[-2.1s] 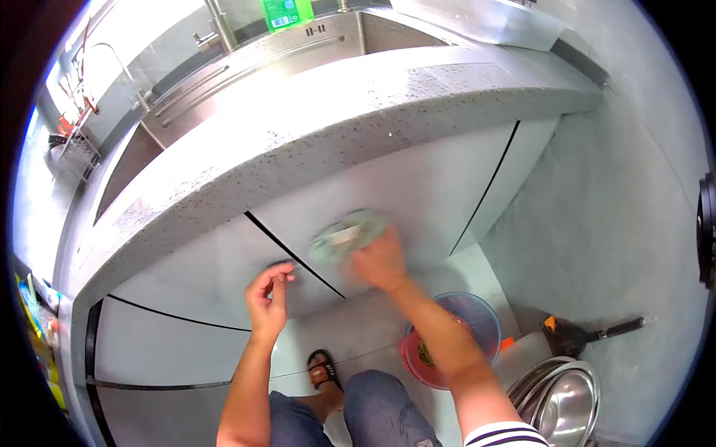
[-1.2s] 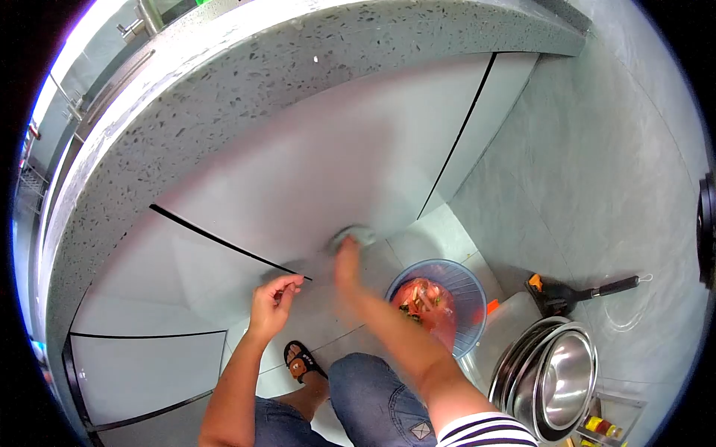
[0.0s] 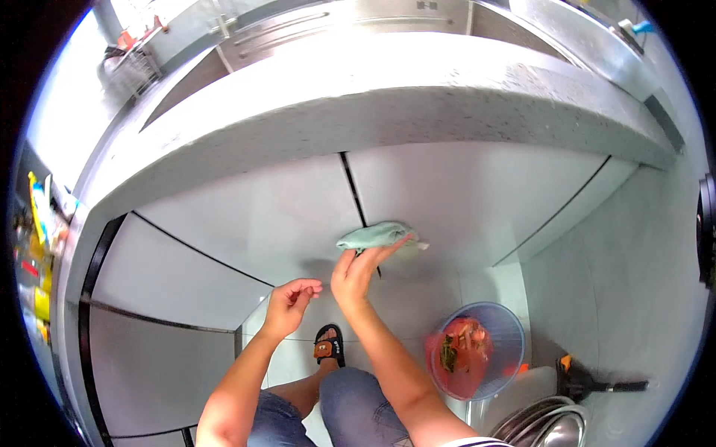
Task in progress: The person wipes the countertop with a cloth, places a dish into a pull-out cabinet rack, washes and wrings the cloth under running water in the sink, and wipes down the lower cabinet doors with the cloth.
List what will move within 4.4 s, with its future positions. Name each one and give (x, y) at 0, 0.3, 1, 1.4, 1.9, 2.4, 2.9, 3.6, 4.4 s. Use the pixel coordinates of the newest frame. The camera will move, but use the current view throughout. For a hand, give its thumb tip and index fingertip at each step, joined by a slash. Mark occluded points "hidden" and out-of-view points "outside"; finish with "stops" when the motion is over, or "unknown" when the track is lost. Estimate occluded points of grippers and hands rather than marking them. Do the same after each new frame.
light green cloth: (378, 236) (377, 189) (317, 261) (200, 240) (204, 250) (269, 273) (361, 277) (330, 277) (369, 279)
left hand: (311, 290)/(320, 284) (299, 281)/(308, 275) (245, 282)/(251, 275) (215, 279)/(219, 271) (203, 296)/(207, 289) (253, 318)/(255, 314) (262, 316)/(265, 314) (286, 312)/(290, 310) (295, 312)/(301, 311)
right hand: (352, 246)/(388, 228) (344, 217)/(341, 186) (338, 273)/(326, 268) (224, 253)/(212, 249) (222, 261)/(214, 253) (287, 281)/(277, 278) (373, 285)/(364, 281) (350, 284)/(342, 277) (385, 283)/(373, 279)

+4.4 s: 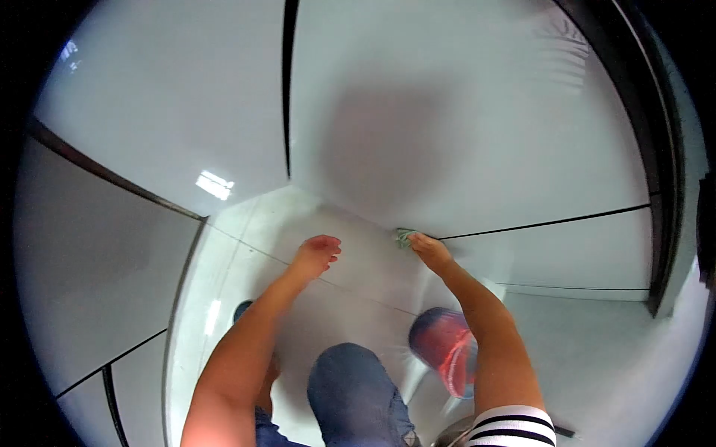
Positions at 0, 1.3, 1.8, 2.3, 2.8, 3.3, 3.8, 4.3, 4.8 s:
light green cloth: (405, 237) (137, 100) (87, 120) (155, 172) (215, 159) (250, 179) (281, 189) (194, 202) (41, 171)
left hand: (336, 245)/(340, 244) (131, 250)/(142, 234) (125, 265)/(132, 252) (148, 267)/(153, 258) (160, 264)/(166, 257) (174, 267)/(178, 260) (170, 276)/(174, 269) (161, 279)/(166, 271) (123, 306)/(127, 294)
right hand: (420, 251)/(410, 239) (141, 142)/(112, 114) (85, 150)/(74, 130) (154, 203)/(139, 184) (206, 183)/(205, 155) (234, 188)/(262, 176) (283, 188)/(281, 183) (189, 200)/(190, 194) unknown

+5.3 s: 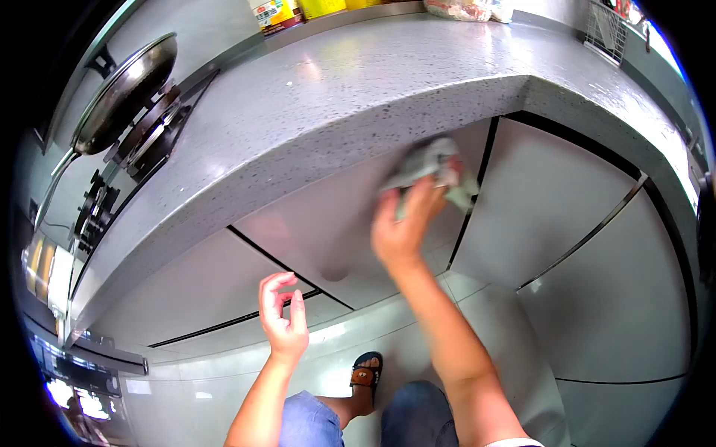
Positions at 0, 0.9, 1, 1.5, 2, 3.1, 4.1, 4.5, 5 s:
light green cloth: (430, 173) (452, 234) (429, 251) (413, 270) (402, 289) (347, 293) (336, 304) (339, 298) (341, 317)
left hand: (296, 294)/(290, 278) (309, 301)/(316, 291) (318, 301)/(326, 288) (352, 298)/(361, 282) (345, 306)/(353, 293) (312, 297)/(313, 294) (310, 318)/(307, 310) (310, 315)/(307, 307) (322, 298)/(326, 291)
right hand: (382, 190)/(410, 159) (424, 240)/(442, 236) (403, 249)/(427, 247) (412, 259)/(416, 268) (404, 280)/(400, 281) (341, 302)/(339, 287) (336, 298)/(334, 294) (338, 300)/(336, 293) (327, 309)/(327, 276)

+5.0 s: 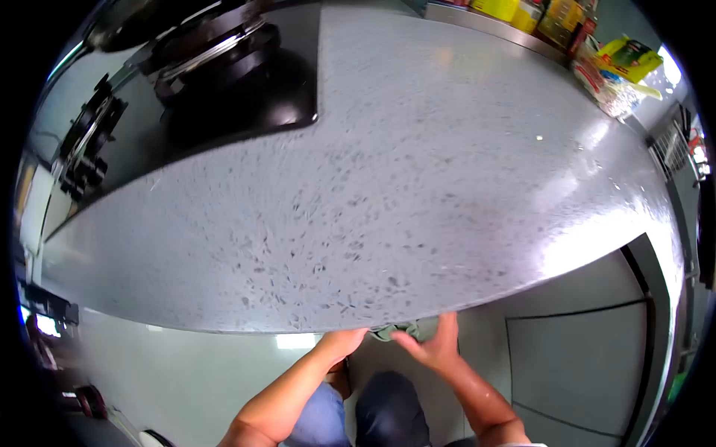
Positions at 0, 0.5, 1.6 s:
light green cloth: (394, 332) (324, 291) (274, 285)
left hand: (378, 310)/(379, 301) (252, 346)/(254, 329) (226, 323)/(230, 312)
right hand: (394, 330)/(408, 301) (307, 304)/(283, 302) (276, 309)/(241, 290)

